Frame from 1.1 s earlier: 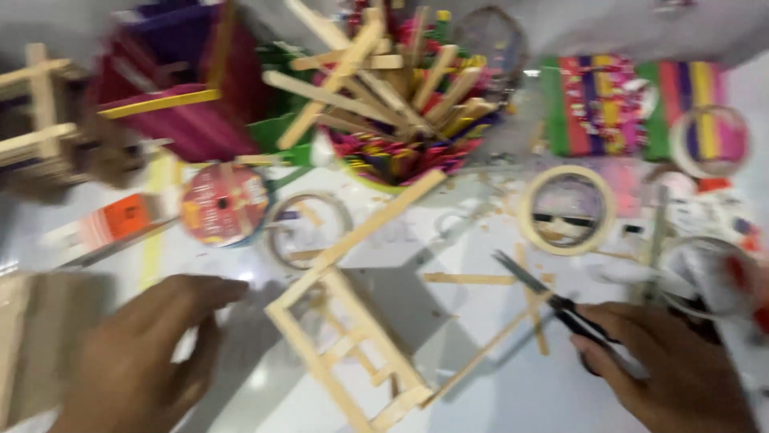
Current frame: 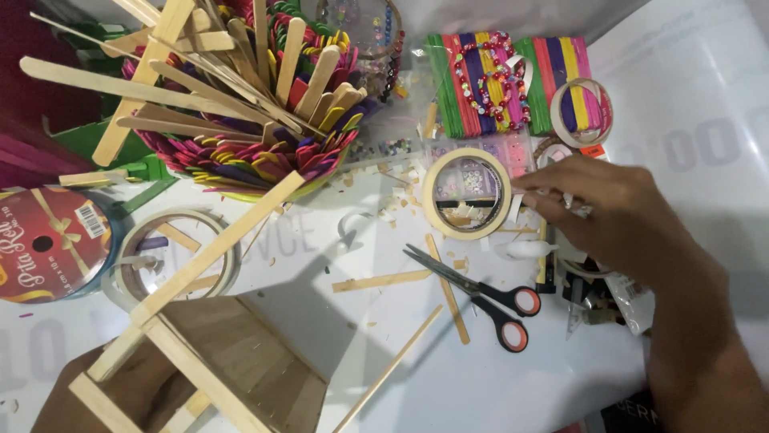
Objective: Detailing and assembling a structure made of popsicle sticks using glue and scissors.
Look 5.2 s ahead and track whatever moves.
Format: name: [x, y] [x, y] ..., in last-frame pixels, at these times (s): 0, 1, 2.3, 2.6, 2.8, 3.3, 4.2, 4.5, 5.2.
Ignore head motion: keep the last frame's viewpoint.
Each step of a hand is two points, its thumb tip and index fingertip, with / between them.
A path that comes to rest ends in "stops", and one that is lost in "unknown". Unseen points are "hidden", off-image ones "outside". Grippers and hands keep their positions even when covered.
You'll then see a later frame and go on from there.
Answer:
black scissors with red-lined handles: [475, 292] [475, 292] [475, 292] [475, 292] [475, 292] [475, 292] [475, 292] [475, 292] [485, 309]
plain wooden popsicle stick: [126, 88] [126, 88] [126, 88] [126, 88] [126, 88] [126, 88] [147, 106] outside [373, 430]
right hand: [533, 200]/[525, 187] [444, 322]/[427, 286] [570, 259]/[565, 255] [567, 260]/[563, 251] [566, 263]/[550, 248] [556, 258]/[539, 250] [531, 259]/[522, 236] [524, 291]/[523, 230] [517, 344]/[497, 306]

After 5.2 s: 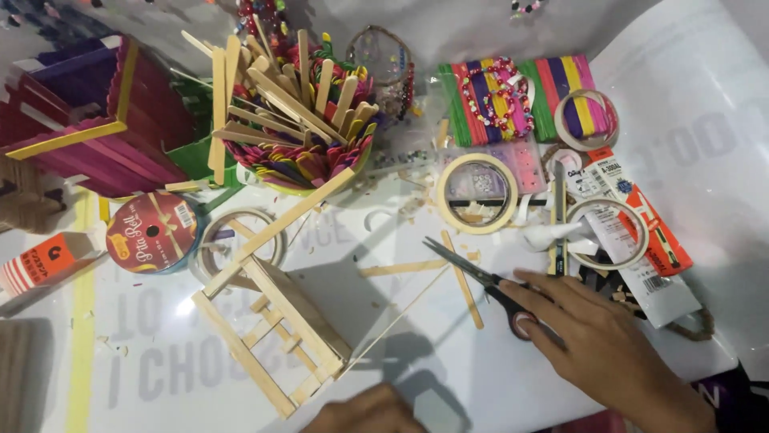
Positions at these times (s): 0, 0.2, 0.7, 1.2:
black scissors with red-lined handles: [493, 285] [506, 297] [591, 347] [608, 312]
plain wooden popsicle stick: [389, 369] [438, 419] [482, 392] [509, 389]
left hand: [416, 426]/[439, 402] [414, 394]/[414, 412] [419, 378]/[424, 388] [451, 403]/[447, 396]
right hand: [524, 318]/[505, 283] [535, 328]/[520, 290] [541, 405]/[535, 362] [552, 373]/[555, 375]

